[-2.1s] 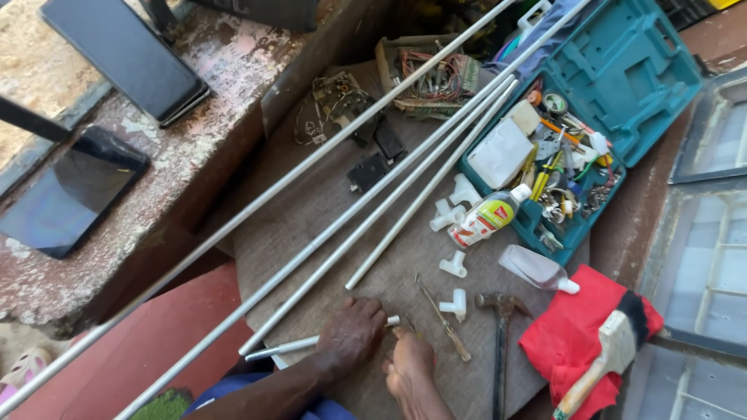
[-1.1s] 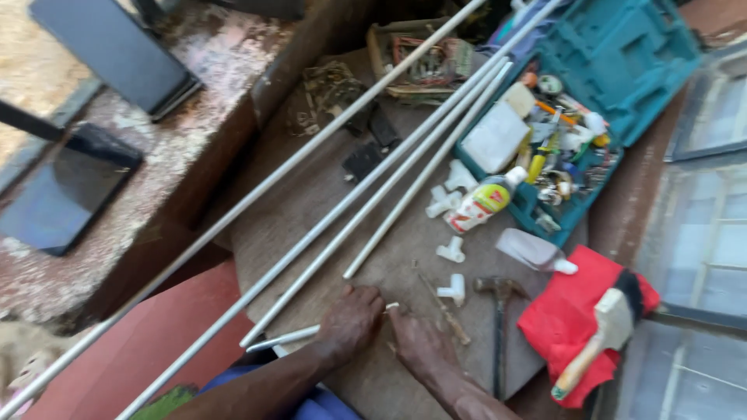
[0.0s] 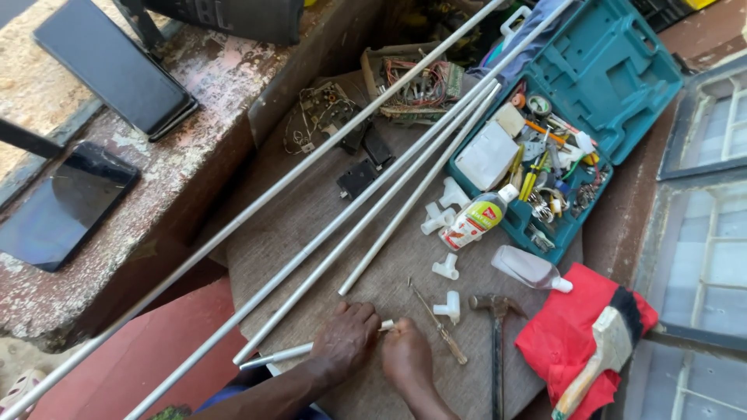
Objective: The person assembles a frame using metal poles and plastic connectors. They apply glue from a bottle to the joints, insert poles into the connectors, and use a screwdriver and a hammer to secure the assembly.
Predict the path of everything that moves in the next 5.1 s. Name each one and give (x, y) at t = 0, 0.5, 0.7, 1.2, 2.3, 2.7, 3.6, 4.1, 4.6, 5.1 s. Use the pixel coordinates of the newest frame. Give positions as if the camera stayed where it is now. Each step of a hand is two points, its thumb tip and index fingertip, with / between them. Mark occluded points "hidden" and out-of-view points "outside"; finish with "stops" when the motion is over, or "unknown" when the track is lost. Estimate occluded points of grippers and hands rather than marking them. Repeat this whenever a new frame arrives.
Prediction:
short metal pole with white tip: (303, 349) (304, 344) (305, 341) (298, 346) (330, 345) (336, 346) (382, 337) (391, 340) (388, 350) (390, 348)
left hand: (380, 326)/(375, 329) (380, 327)/(374, 330) (382, 327)/(375, 328) (376, 325)/(372, 326) (387, 333)/(382, 327) (390, 336)/(385, 327) (394, 330)/(389, 330) (396, 346)/(393, 344) (401, 342)/(400, 351) (403, 336)/(400, 352)
right hand: (395, 332)/(392, 333) (395, 331)/(394, 331) (389, 333)/(387, 333) (391, 325)/(387, 326) (407, 365)/(400, 358) (411, 369)/(408, 364) (408, 361)/(403, 357) stops

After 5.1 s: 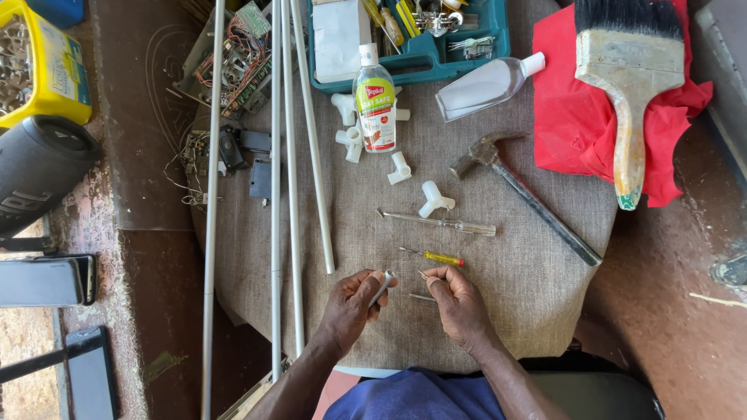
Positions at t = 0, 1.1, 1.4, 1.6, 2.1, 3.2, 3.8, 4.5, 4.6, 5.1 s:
short metal pole with white tip: (378, 293) (377, 291) (379, 291) (382, 282) (391, 282) (392, 281) (393, 278) (393, 275) stops
small thin screwdriver with yellowish handle: (427, 279) (427, 279) (427, 279) (426, 279) (423, 289) (408, 283) (403, 280) stops
left hand: (376, 275)/(397, 287) (381, 279)/(394, 278) (381, 278)/(395, 280) (384, 279)/(394, 275) (394, 284)/(393, 268) (395, 282)/(391, 278) stops
right hand: (431, 281)/(423, 283) (430, 286)/(423, 281) (429, 286)/(423, 282) (432, 282)/(422, 283) (422, 293)/(419, 288) (411, 287)/(415, 287) (411, 283)/(405, 284) (410, 284)/(402, 290) (410, 283)/(400, 289) (404, 279)/(403, 278)

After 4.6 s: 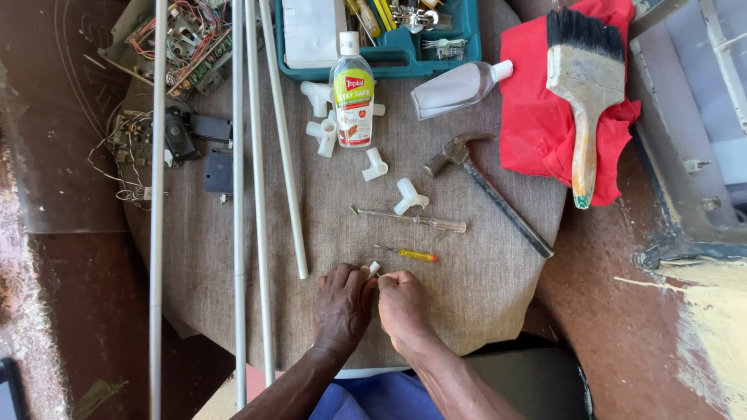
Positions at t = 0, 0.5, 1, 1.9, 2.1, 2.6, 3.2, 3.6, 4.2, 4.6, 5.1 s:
small thin screwdriver with yellowish handle: (379, 278) (380, 275) (380, 272) (403, 289) (392, 284) (382, 280) hidden hidden hidden hidden hidden
right hand: (387, 281)/(376, 287) (383, 277)/(380, 276) (384, 277)/(385, 282) (397, 289)/(395, 286) (389, 287)/(385, 276) (387, 284)/(380, 270) (392, 278)/(386, 276) (388, 278)/(390, 285) (380, 278)/(376, 282) (378, 278)/(375, 273) (381, 277)/(377, 282)

